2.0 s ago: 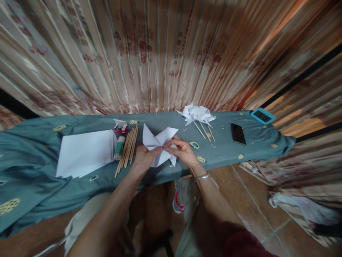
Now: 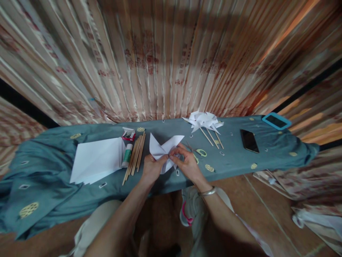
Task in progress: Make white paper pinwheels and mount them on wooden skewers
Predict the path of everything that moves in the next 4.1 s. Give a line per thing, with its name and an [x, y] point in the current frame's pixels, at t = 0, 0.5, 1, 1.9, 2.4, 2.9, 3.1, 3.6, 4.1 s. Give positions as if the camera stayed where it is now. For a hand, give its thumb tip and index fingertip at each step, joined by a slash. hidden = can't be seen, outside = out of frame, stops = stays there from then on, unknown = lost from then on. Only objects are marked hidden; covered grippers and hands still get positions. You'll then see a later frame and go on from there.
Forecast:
left hand: [169, 155]/[168, 154] [168, 155]/[168, 155] [168, 155]/[168, 154] [167, 155]/[166, 153] [167, 156]/[165, 155] [168, 157]/[166, 155] [167, 157]/[165, 154] [164, 155]/[162, 154] [162, 153]/[160, 151]
right hand: [170, 155]/[170, 157] [170, 156]/[169, 157] [169, 156]/[169, 157] [168, 157]/[173, 152] [167, 158]/[171, 146] [167, 159]/[170, 148] [167, 158]/[170, 148] [166, 156]/[168, 147] [163, 155]/[166, 147]

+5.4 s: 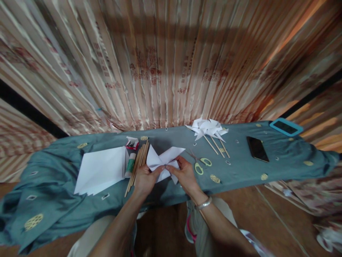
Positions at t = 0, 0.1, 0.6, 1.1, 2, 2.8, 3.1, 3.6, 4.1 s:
white paper pinwheel: [164, 163] [164, 164] [163, 165] [163, 163] [163, 169] [162, 172] [175, 167] [182, 170] [185, 170]
left hand: [164, 167]/[163, 166] [164, 167]/[163, 167] [163, 167]/[162, 169] [164, 166]/[162, 165] [164, 171]/[161, 167] [164, 177]/[162, 173] [148, 171]/[149, 168] [142, 173]/[147, 168] [143, 169]/[146, 168]
right hand: [165, 166]/[169, 160] [165, 166]/[168, 160] [164, 167]/[168, 161] [165, 166]/[168, 159] [163, 170]/[166, 164] [164, 174]/[167, 166] [177, 168]/[179, 160] [185, 172]/[185, 162] [188, 171]/[187, 162]

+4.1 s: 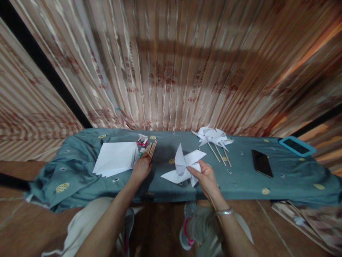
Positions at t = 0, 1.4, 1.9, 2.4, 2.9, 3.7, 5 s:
white paper pinwheel: [185, 166] [186, 168] [171, 184] [175, 188] stops
wooden skewer: [150, 151] [165, 164] [158, 174] [160, 178] [161, 181] stops
left hand: [149, 163]/[151, 162] [169, 162]/[171, 163] [168, 170]/[170, 174] [170, 176]/[173, 177] [170, 177]/[170, 182] stops
right hand: [188, 167]/[189, 161] [188, 168]/[189, 161] [182, 184]/[175, 175] [186, 195]/[179, 178] [185, 187]/[178, 176] [186, 185]/[178, 175] [184, 183]/[178, 176]

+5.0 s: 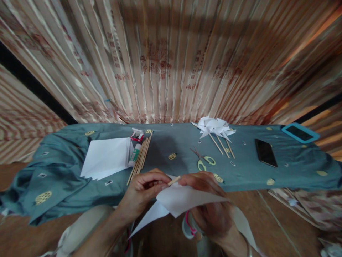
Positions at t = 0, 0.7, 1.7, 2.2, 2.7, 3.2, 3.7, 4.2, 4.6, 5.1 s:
white paper pinwheel: [175, 199] [169, 190] [167, 184] [169, 182] [161, 174] stops
wooden skewer: [160, 190] [156, 186] [150, 209] [155, 210] [151, 209] [152, 209] [155, 208] stops
left hand: [170, 184]/[171, 186] [166, 182]/[167, 182] [168, 196]/[166, 192] [163, 204]/[165, 202] [157, 195]/[162, 195] [158, 195]/[162, 193] [160, 195]/[163, 195] [158, 193]/[163, 198] stops
right hand: [191, 192]/[183, 184] [183, 180]/[178, 175] [170, 182]/[168, 181] [170, 182]/[172, 180] [164, 173]/[164, 172] [163, 174]/[164, 173] [162, 174]/[163, 174] [163, 174]/[164, 174] [164, 174]/[165, 174] [163, 174]/[167, 174]

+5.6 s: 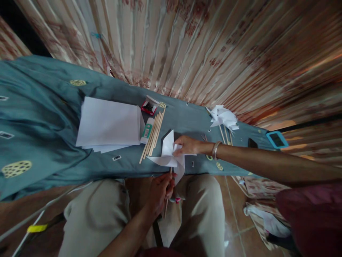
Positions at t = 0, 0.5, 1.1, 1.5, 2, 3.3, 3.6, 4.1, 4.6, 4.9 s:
white paper pinwheel: [173, 156] [175, 154] [181, 147] [187, 118] [209, 106] [212, 122] [212, 125] [211, 124] [203, 120] [212, 125]
wooden skewer: [169, 186] [171, 186] [176, 182] [182, 161] [196, 144] [192, 146] [191, 148] [190, 152] [190, 145] [192, 147]
left hand: [176, 175]/[177, 178] [179, 175]/[178, 175] [184, 173]/[182, 172] [191, 152]/[186, 149] [204, 142]/[198, 134] [192, 151]/[189, 149] [192, 153]/[188, 150] [193, 152]/[190, 150] [191, 149]/[187, 146] [191, 152]/[189, 149]
right hand: [175, 156]/[177, 155] [176, 156]/[178, 154] [209, 131]/[204, 124] [199, 156]/[191, 157] [187, 160]/[185, 164] [237, 137]/[224, 126] [232, 139]/[222, 131] [225, 140]/[217, 135] [239, 143]/[230, 143] [234, 143]/[225, 134]

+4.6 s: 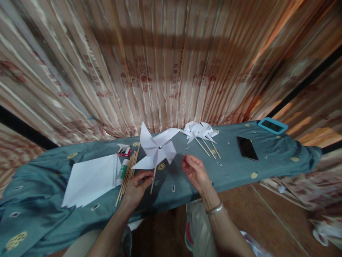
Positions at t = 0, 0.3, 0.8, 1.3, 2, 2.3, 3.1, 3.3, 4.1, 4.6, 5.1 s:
white paper pinwheel: [159, 148] [164, 151] [163, 151] [162, 149] [163, 150] [162, 150] [165, 151] [166, 150] [162, 138] [185, 125] [189, 134]
wooden skewer: [154, 173] [157, 175] [155, 182] [156, 173] [157, 181] [157, 174] [158, 175] [159, 173] [164, 166] [191, 144] [198, 146]
left hand: [153, 177]/[154, 175] [155, 180]/[156, 178] [155, 179]/[157, 177] [155, 178]/[155, 176] [157, 179]/[157, 177] [156, 178]/[156, 177] [157, 180]/[157, 178] [158, 179]/[158, 180] [164, 171]/[163, 167] [155, 171]/[155, 165] [138, 175]/[139, 169]
right hand: [184, 158]/[183, 160] [180, 160]/[177, 154] [166, 168]/[162, 169] [186, 157]/[184, 156] [167, 168]/[165, 167] [165, 182]/[158, 183] [170, 167]/[169, 166] [157, 191]/[150, 191] [160, 184]/[163, 184] [193, 154]/[194, 157] [202, 152]/[202, 154]

